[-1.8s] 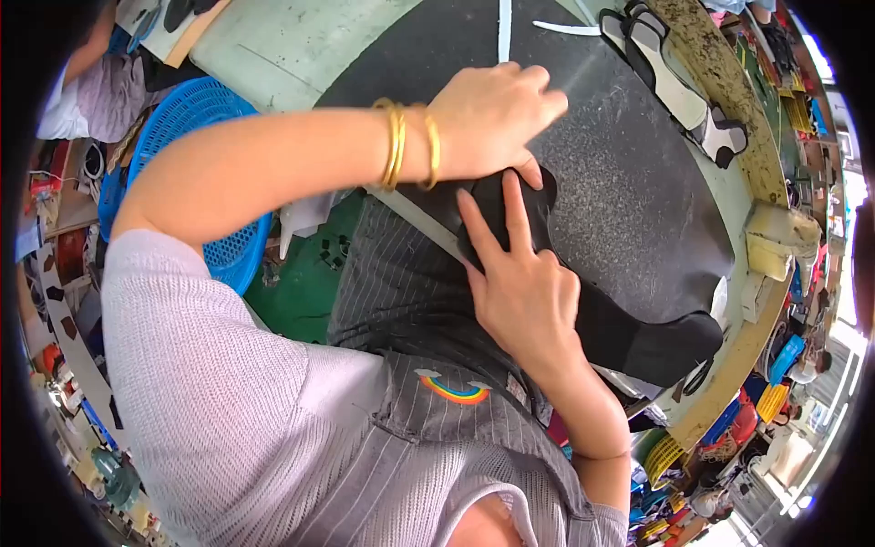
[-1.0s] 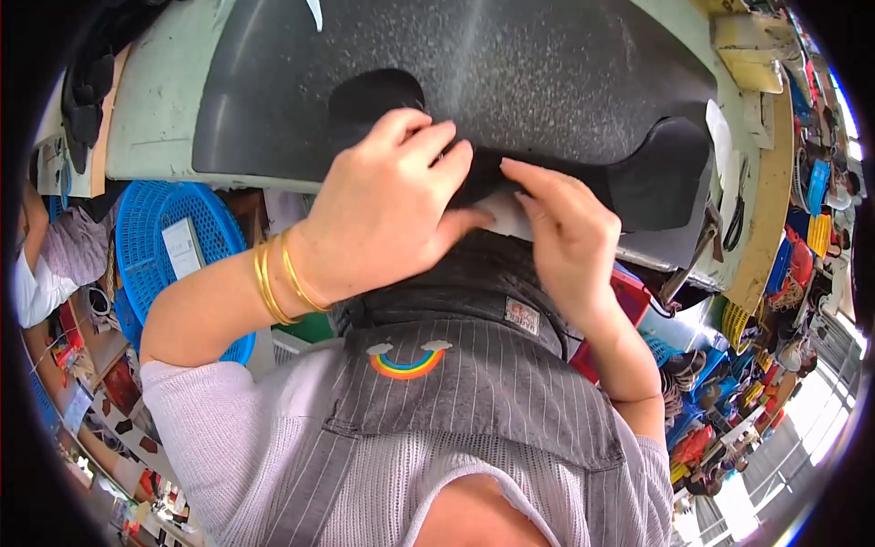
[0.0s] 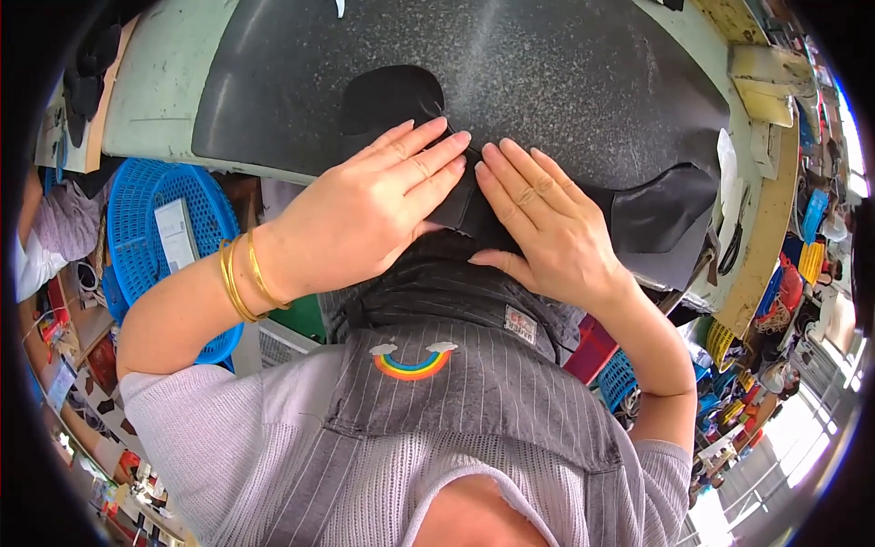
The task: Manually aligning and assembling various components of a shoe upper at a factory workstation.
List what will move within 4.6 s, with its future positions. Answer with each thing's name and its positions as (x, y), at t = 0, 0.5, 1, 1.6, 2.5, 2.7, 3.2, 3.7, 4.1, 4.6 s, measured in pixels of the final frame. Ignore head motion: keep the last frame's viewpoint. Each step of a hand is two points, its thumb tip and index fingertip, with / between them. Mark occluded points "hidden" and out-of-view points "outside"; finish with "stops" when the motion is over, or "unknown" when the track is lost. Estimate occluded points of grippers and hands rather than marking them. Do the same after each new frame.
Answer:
black shoe upper: (520, 202) (513, 189) (532, 202) (538, 200) (538, 191) (539, 192) (521, 202) (518, 193) (524, 200) (530, 198)
left hand: (421, 223)/(461, 164) (399, 201)/(453, 156) (434, 218)/(489, 195) (499, 249)/(532, 217) (510, 252)/(540, 230) (511, 257)/(542, 236) (466, 242)/(491, 215) (442, 224)/(475, 171) (418, 219)/(443, 101) (384, 193)/(416, 69)
right hand: (483, 257)/(484, 166) (487, 248)/(475, 215) (512, 273)/(489, 266) (544, 264)/(556, 237) (545, 256)/(547, 244) (549, 267)/(549, 258) (543, 258)/(537, 205) (518, 261)/(501, 209) (478, 238)/(464, 187) (475, 235)/(462, 186)

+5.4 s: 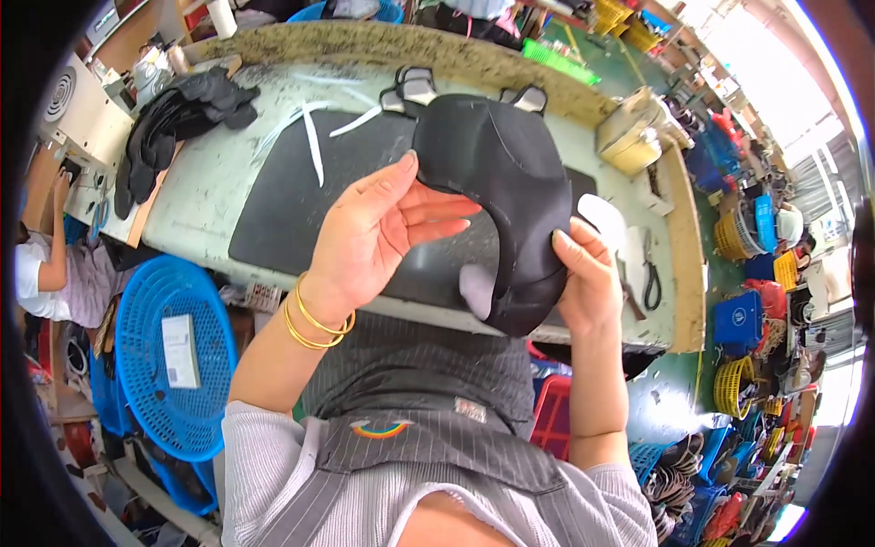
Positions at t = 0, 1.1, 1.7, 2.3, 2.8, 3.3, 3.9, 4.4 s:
black shoe upper: (526, 205) (549, 274) (522, 240) (559, 222) (482, 248) (483, 258) stops
left hand: (399, 158)/(447, 172) (572, 240)/(574, 215) (556, 203)/(558, 183) (511, 212)/(524, 165) (380, 276)/(381, 244) (377, 279)/(384, 265) (391, 283)/(389, 254) (391, 272)/(388, 247)
right hand: (555, 236)/(543, 216) (522, 304)/(537, 280) (508, 268)/(516, 250) (531, 257)/(536, 241) (468, 314)/(454, 286) (410, 323)/(403, 293) stops

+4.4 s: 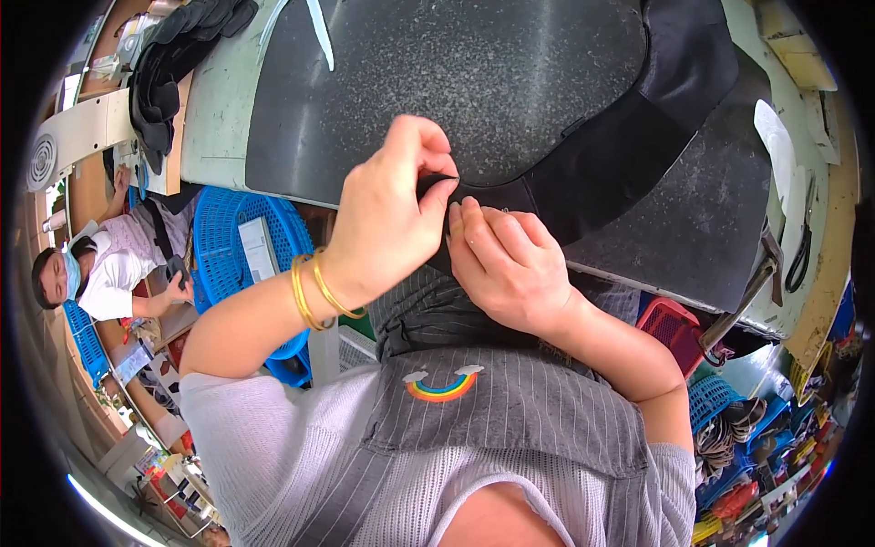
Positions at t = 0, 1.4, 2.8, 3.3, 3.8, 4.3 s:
black shoe upper: (595, 175) (555, 197) (635, 207) (602, 219) (652, 221) (646, 350)
left hand: (447, 185)/(437, 151) (440, 181)/(423, 159) (492, 277)/(500, 228) (360, 165)/(470, 161) (536, 273)/(515, 164) (549, 335)/(548, 289)
right hand: (470, 257)/(465, 224) (469, 269)/(457, 187) (696, 190)/(711, 134) (645, 233)/(634, 162) (671, 255)/(674, 189) (677, 336)/(691, 263)

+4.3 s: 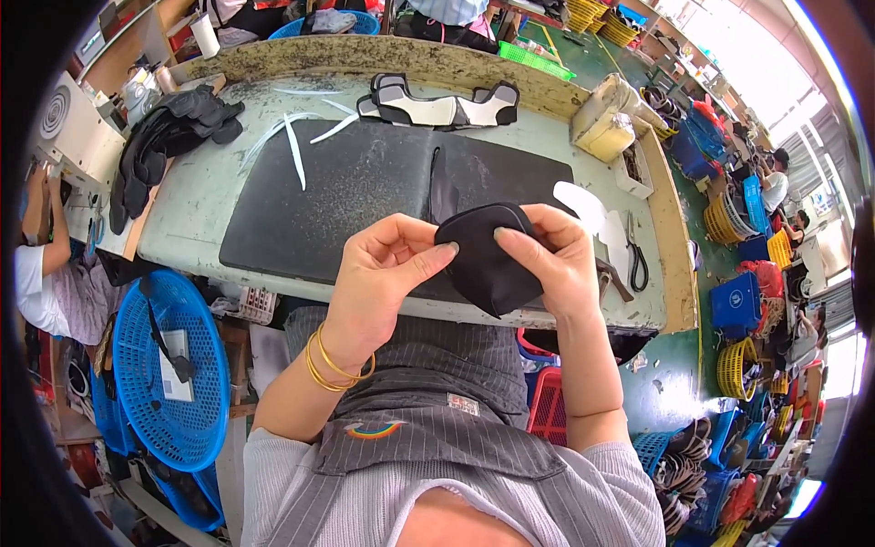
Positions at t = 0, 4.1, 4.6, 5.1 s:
left hand: (443, 252)/(438, 232) (147, 362)/(145, 365) (150, 358)/(148, 359) (151, 343)/(148, 341)

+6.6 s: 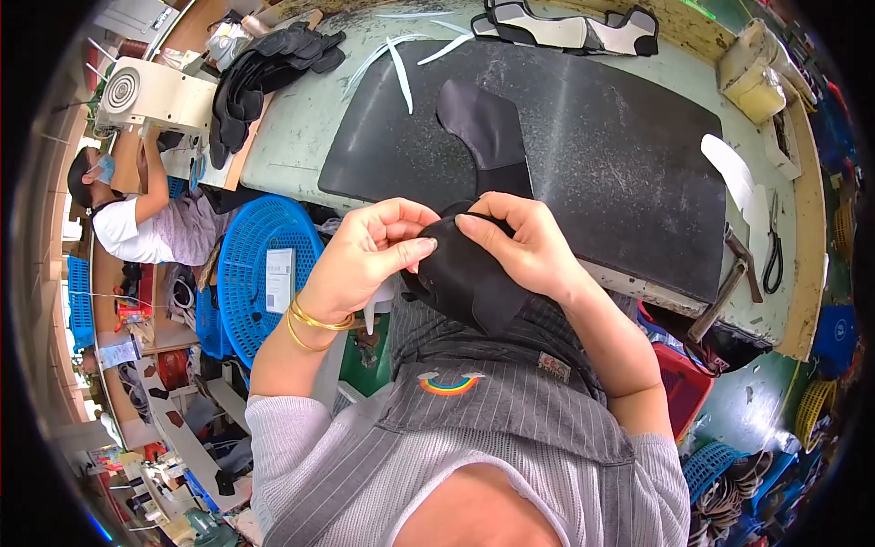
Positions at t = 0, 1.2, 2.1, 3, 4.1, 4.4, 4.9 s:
black shoe upper: (503, 178) (487, 182) (559, 189) (651, 206) (608, 222) (579, 219) (558, 219)
black shoe upper: (468, 280) (449, 256) (291, 279) stops
left hand: (431, 244)/(439, 221) (381, 240)/(381, 216) (536, 181)/(541, 143) (633, 198)/(624, 180) (614, 191)/(610, 182) (600, 183)/(596, 175) (568, 181)/(574, 166)
right hand: (463, 221)/(467, 233) (489, 226)/(486, 218) (577, 189)/(597, 116) (704, 166)/(699, 165) (640, 189)/(638, 174) (605, 212)/(608, 200) (583, 197)/(583, 189)

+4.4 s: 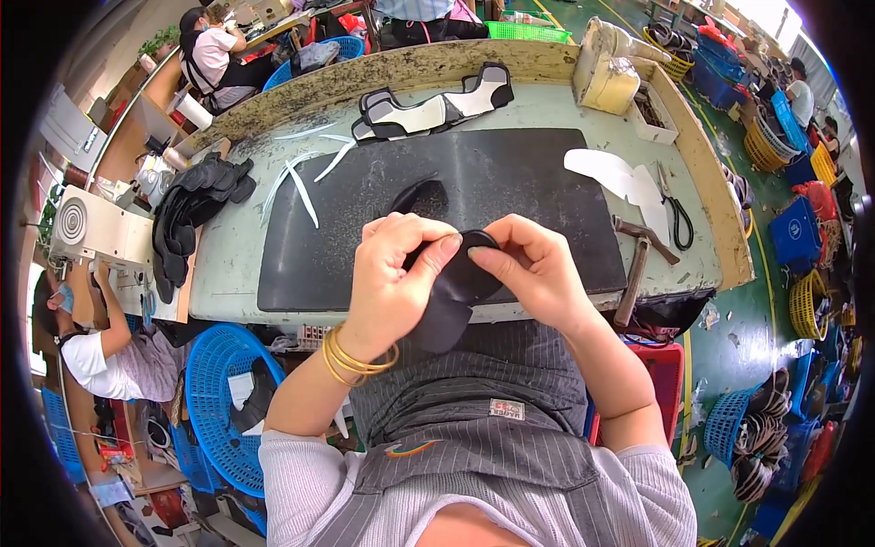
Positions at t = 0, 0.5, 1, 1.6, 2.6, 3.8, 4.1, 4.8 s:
black shoe upper: (451, 273) (439, 280) (445, 259) (452, 279) (473, 242) (429, 299) (452, 307) (403, 321)
left hand: (455, 241)/(452, 236) (434, 249)/(435, 235) (416, 251)/(418, 225) (429, 255)/(427, 239) (491, 305)/(485, 268) (405, 309)/(407, 292) (430, 320)/(428, 306) (372, 322)/(369, 330)
right hand: (471, 260)/(473, 249) (453, 255)/(454, 249) (470, 240)/(456, 211) (465, 259)/(459, 228) (528, 282)/(538, 248) (463, 288)/(458, 273) (484, 270)/(484, 268) (449, 237)/(442, 234)

